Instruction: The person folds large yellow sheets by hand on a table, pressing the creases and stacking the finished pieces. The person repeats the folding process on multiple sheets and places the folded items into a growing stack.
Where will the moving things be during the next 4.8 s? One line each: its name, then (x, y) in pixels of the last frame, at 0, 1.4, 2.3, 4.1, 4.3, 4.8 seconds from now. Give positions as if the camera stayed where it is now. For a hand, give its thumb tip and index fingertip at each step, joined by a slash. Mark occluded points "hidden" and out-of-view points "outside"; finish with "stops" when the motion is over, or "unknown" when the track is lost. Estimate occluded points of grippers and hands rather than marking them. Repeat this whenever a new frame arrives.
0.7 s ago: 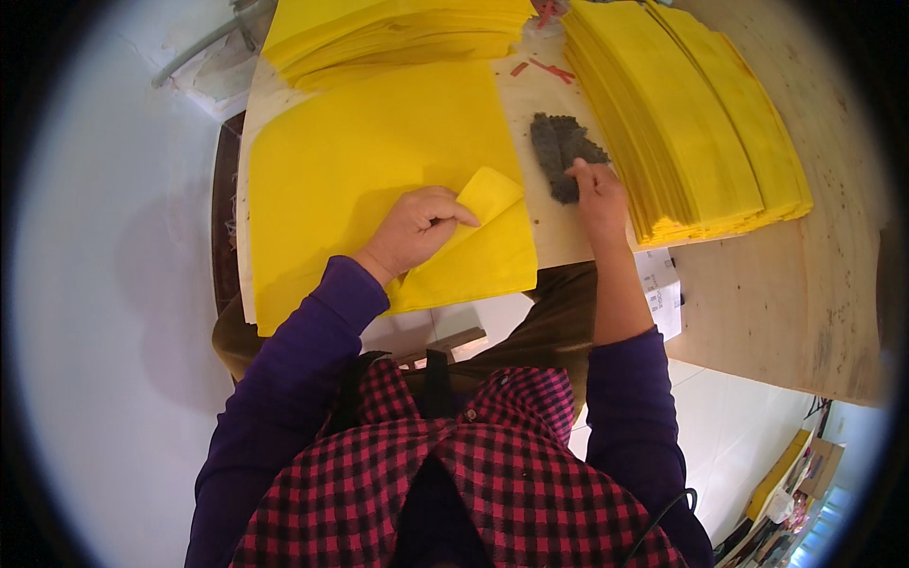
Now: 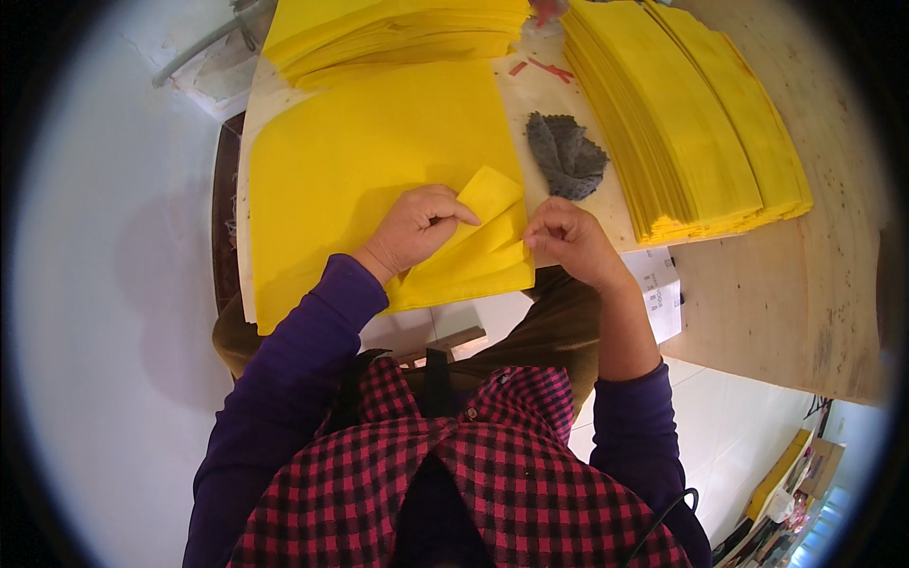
left hand: (453, 221)/(472, 223) (453, 225)/(487, 190) (466, 237)/(475, 212) (469, 249)/(474, 222) (462, 238)/(466, 217) (469, 247)/(492, 176)
right hand: (530, 243)/(531, 240) (524, 254)/(527, 248) (512, 201)/(517, 195) (514, 205)/(517, 202) (517, 205)/(517, 192) (509, 228)/(509, 165)

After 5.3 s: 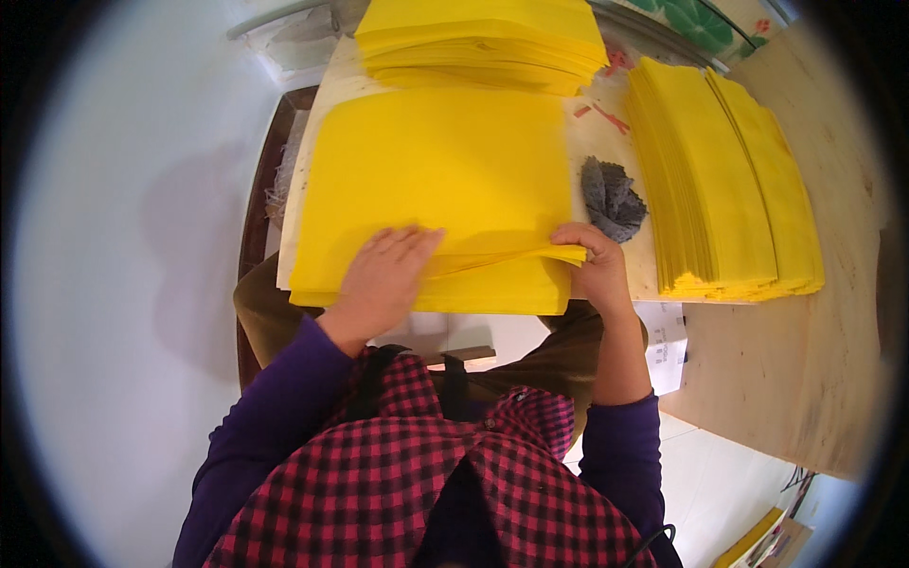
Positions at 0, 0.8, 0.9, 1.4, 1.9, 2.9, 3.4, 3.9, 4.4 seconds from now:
thin bunch of large yellow sheets: (440, 182) (425, 195) (423, 194) (423, 193) (425, 187) (424, 180) (434, 180) stops
left hand: (408, 275)/(436, 229) (319, 261)/(310, 208) (323, 260)/(311, 204) (323, 255)/(316, 200) (310, 250)/(324, 233) (298, 225)/(306, 225) (311, 229)/(302, 244) (311, 230)/(308, 236) (314, 232)/(307, 236)
right hand: (559, 259)/(557, 243) (562, 266)/(570, 231) (560, 262)/(579, 218) (560, 269)/(577, 214) (572, 265)/(561, 249) (569, 241)/(570, 232) (561, 238)/(577, 213) (556, 234)/(575, 208) (556, 233)/(576, 208)

